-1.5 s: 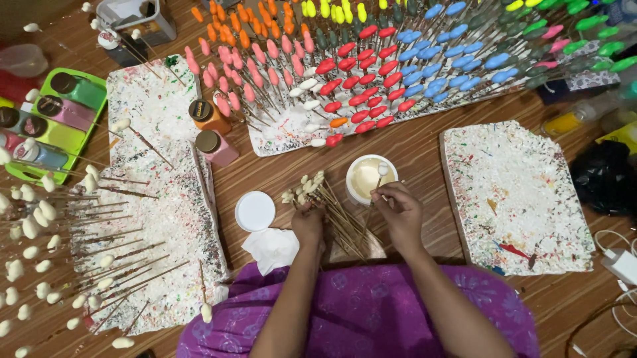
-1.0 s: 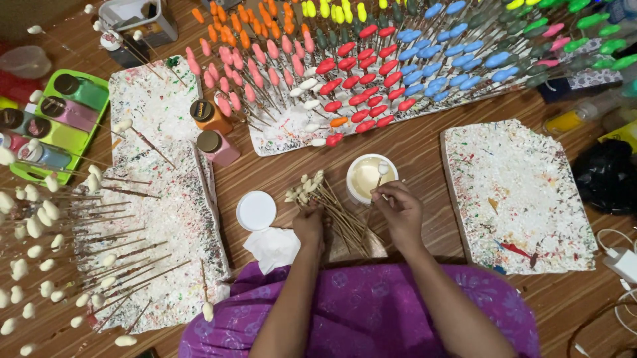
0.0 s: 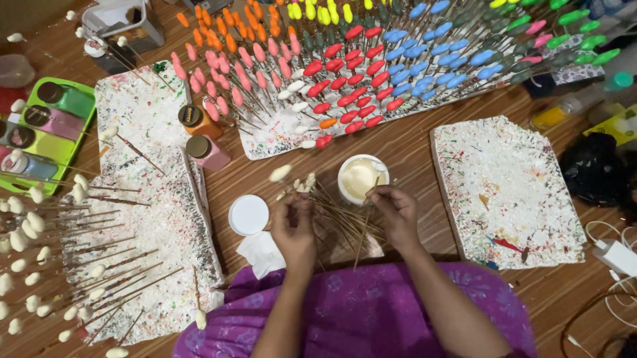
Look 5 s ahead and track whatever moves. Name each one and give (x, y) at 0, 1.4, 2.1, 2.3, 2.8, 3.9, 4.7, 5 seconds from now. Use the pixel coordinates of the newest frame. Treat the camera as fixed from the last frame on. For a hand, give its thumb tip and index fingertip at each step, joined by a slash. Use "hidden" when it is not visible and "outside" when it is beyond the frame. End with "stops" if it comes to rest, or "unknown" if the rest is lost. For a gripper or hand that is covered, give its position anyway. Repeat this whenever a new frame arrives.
wooden stick with white bud tip and green band: (368, 214) (369, 218) (372, 221) (373, 221) (373, 222) (377, 221) (385, 198) (387, 198)
wooden stick with cream bud tip and multicolored band: (299, 204) (322, 202) (317, 203) (320, 203) (321, 202) (310, 204) stops
left hand: (307, 199)/(305, 196) (316, 207)/(312, 205) (308, 208)/(303, 206) (316, 209)/(312, 207) (317, 208)/(312, 206) (301, 211)/(296, 210) stops

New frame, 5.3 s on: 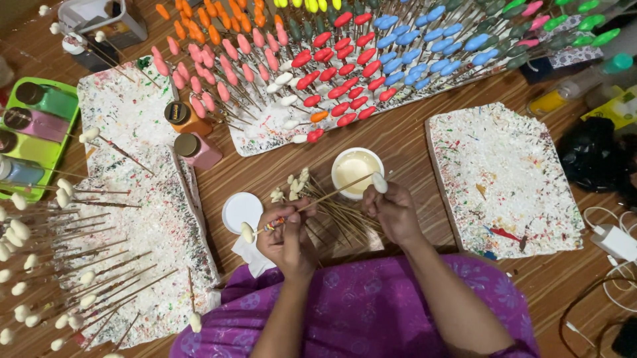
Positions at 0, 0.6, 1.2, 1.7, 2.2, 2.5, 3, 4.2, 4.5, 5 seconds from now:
wooden stick with cream bud tip and multicolored band: (309, 206) (310, 208) (301, 209) (304, 207) (309, 208) (308, 207) (304, 205) (311, 209) (302, 209) (287, 203)
left hand: (292, 212)/(288, 211) (295, 214)/(290, 212) (285, 217)/(279, 216) (287, 214)/(282, 213) (293, 214)/(288, 212) (291, 214)/(286, 212) (286, 214)/(282, 214) (294, 215)/(289, 214) (282, 216)/(276, 215) (282, 197)/(278, 175)

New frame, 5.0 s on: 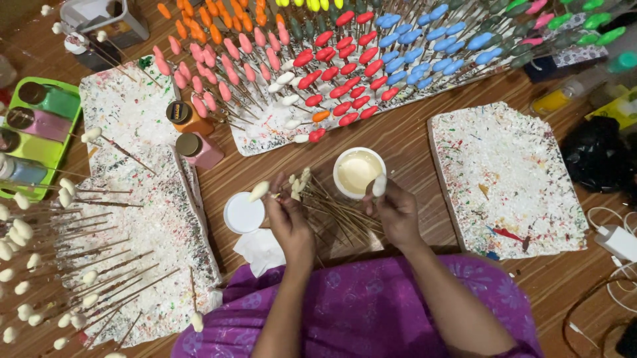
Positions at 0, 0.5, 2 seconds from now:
wooden stick with white bud tip and green band: (377, 196) (386, 181) (260, 186)
wooden stick with cream bud tip and multicolored band: (289, 203) (357, 213) (364, 209)
left hand: (284, 197)/(279, 175) (357, 214)/(357, 198) (276, 190)/(275, 189)
right hand: (377, 195)/(369, 198) (373, 193)/(374, 192) (351, 210)/(356, 202)

